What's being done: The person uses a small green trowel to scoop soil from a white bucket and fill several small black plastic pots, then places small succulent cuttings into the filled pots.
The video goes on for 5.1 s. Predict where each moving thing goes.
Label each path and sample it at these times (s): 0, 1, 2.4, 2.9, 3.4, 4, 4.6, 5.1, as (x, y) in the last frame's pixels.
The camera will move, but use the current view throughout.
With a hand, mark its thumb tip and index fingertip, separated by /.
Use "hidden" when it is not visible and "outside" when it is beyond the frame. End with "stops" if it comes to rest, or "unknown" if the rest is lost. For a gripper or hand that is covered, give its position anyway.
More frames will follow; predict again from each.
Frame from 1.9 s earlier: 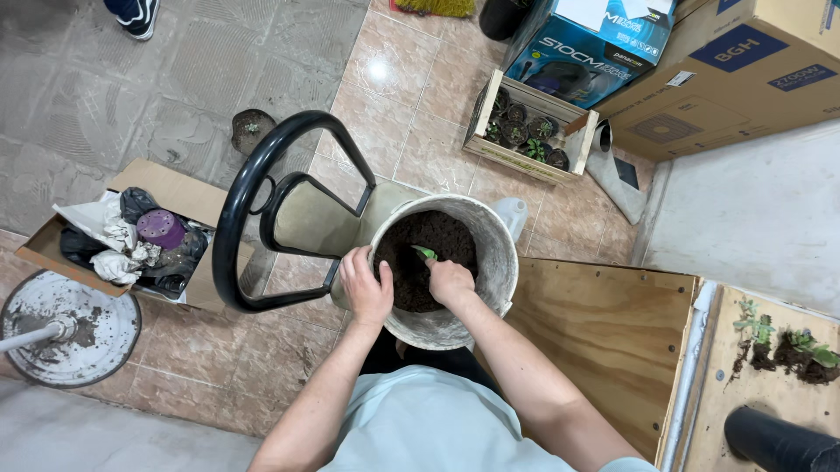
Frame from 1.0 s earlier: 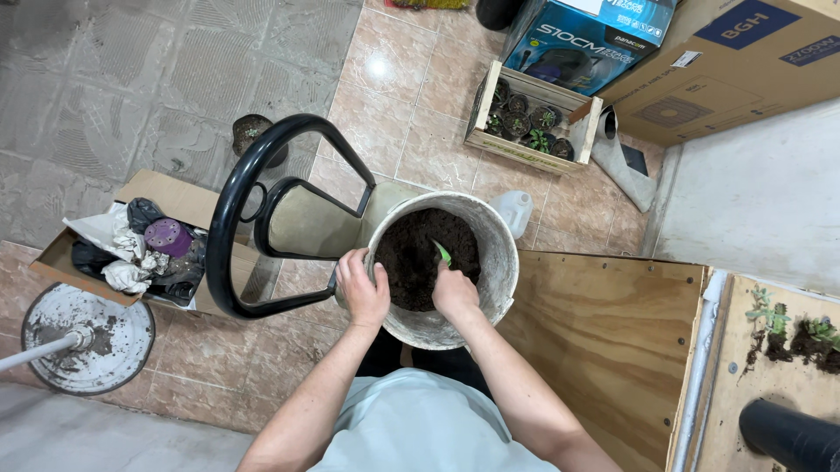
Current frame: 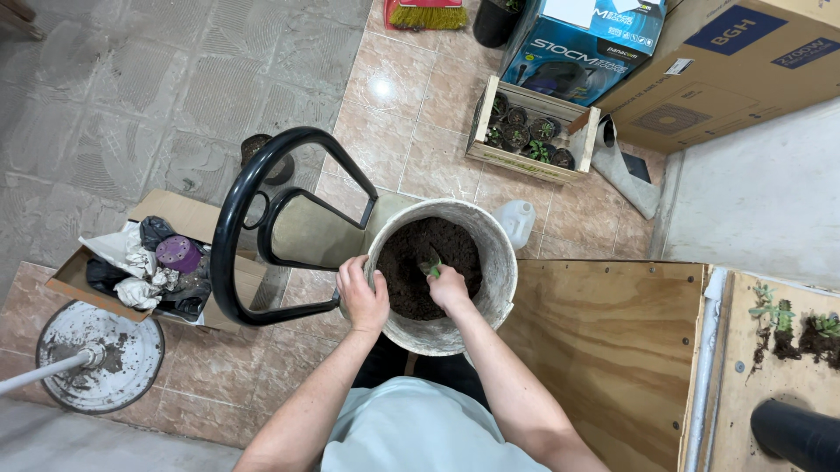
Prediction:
small green trowel: (433, 269) (429, 275) (755, 469) outside outside outside outside outside
left hand: (377, 272)/(367, 257) (379, 271)/(369, 256) (579, 298)/(587, 290) (821, 421)/(786, 413) (803, 412)/(772, 409) (820, 407)/(790, 403) (812, 403)/(785, 397) (813, 400)/(786, 391)
right hand: (429, 275)/(435, 270) (443, 294)/(440, 279) outside outside outside outside outside outside

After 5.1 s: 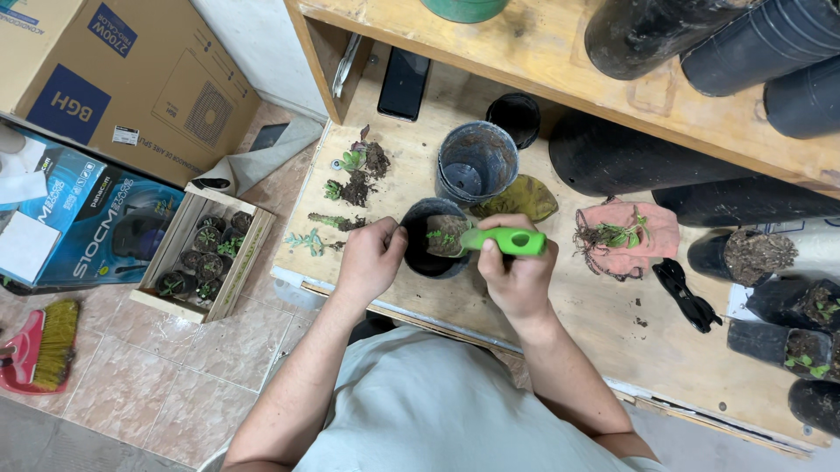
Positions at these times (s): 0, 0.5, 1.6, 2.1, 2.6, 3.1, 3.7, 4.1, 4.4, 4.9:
small green trowel: (475, 239) (480, 233) (472, 239) (470, 244) (475, 247) (477, 245) (466, 256) (461, 247) stops
right hand: (487, 235)/(481, 226) (491, 231)/(485, 222) (482, 236)/(481, 223) (480, 240)/(482, 227) (483, 239)/(493, 226) (493, 241)/(503, 228) (474, 249)/(484, 239) (467, 247)/(481, 231) stops

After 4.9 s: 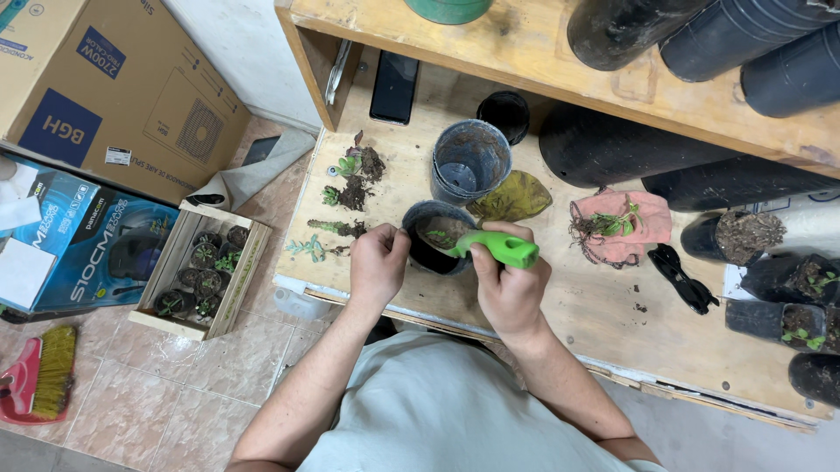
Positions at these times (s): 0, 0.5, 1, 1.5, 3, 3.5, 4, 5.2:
small green trowel: (470, 241) (470, 244) (460, 248) (468, 241) (463, 247) (461, 245) (456, 247) (459, 256)
right hand: (475, 239)/(486, 226) (476, 240)/(486, 228) (463, 246)/(474, 229) (473, 237)/(484, 224) (466, 248)/(477, 230) (458, 245)/(471, 226) (454, 249)/(469, 230) (460, 256)/(471, 239)

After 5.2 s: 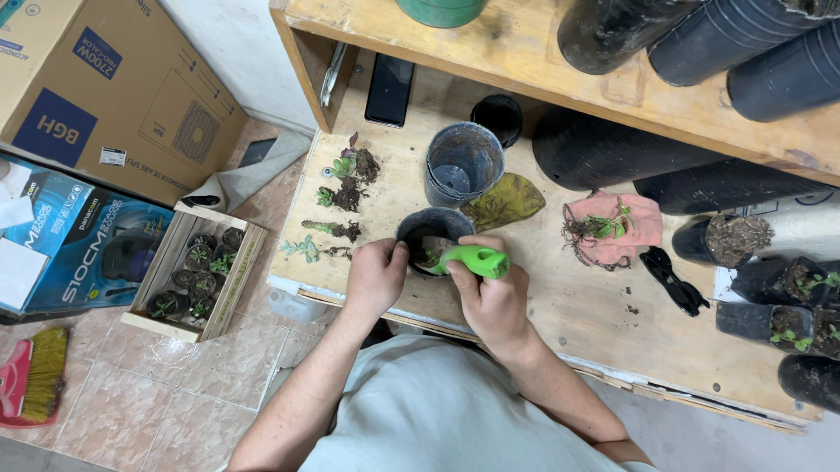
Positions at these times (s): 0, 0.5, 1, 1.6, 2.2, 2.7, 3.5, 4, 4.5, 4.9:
small green trowel: (453, 257) (458, 247) (455, 256) (473, 249) (463, 248) (467, 247) (459, 256) (459, 258) (451, 257) (452, 260)
left hand: (403, 244)/(401, 267) (401, 245)/(400, 267) (401, 245)/(398, 270) (402, 228)/(394, 250) (408, 258)/(412, 278) (405, 243)/(398, 268) (402, 244)/(397, 266) (403, 251)/(403, 270) stops
right hand: (454, 256)/(465, 239) (457, 249)/(471, 231) (455, 258)/(466, 241) (482, 249)/(491, 232) (470, 247)/(483, 228) (469, 247)/(484, 227) (464, 262)/(475, 240) (463, 266)/(476, 241) (453, 266)/(467, 243) (455, 269)/(468, 244)

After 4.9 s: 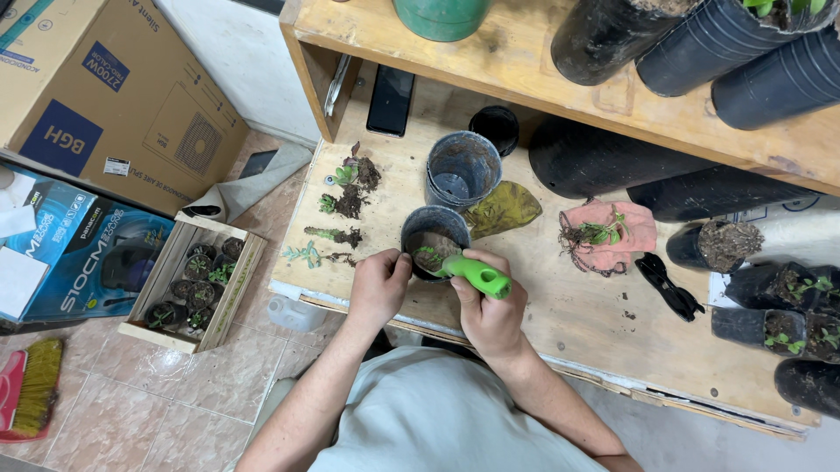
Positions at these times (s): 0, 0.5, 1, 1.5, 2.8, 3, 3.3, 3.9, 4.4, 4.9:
small green trowel: (453, 265) (455, 266) (480, 268) (521, 297) outside outside outside outside outside outside
left hand: (405, 257)/(408, 276) (404, 260)/(407, 278) (380, 248)/(383, 273) (413, 308)/(410, 346) outside outside outside outside stops
right hand: (456, 274)/(468, 249) (463, 274)/(472, 251) (495, 279)/(500, 253) (562, 322)/(555, 290) outside outside outside outside outside outside

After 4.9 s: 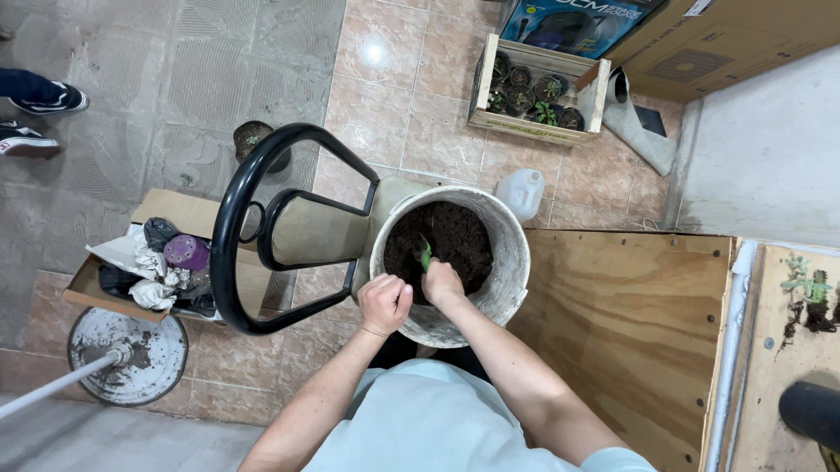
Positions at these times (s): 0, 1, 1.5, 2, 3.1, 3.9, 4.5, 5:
small green trowel: (425, 256) (475, 294) (479, 296) (459, 279) (422, 272) (475, 304) (476, 298) (476, 297)
left hand: (411, 282)/(400, 300) (466, 254)/(460, 243) (453, 235)/(454, 234) (474, 293)/(482, 268) (384, 271)/(394, 256) (480, 302)/(483, 274) (435, 246)/(434, 233) (431, 244)/(438, 232)
right hand: (425, 276)/(434, 271) (486, 330)/(486, 305) (490, 332)/(491, 312) (462, 312)/(465, 296) (428, 291)/(428, 277) (477, 321)/(474, 297) (489, 329)/(489, 305) (492, 328)/(492, 302)

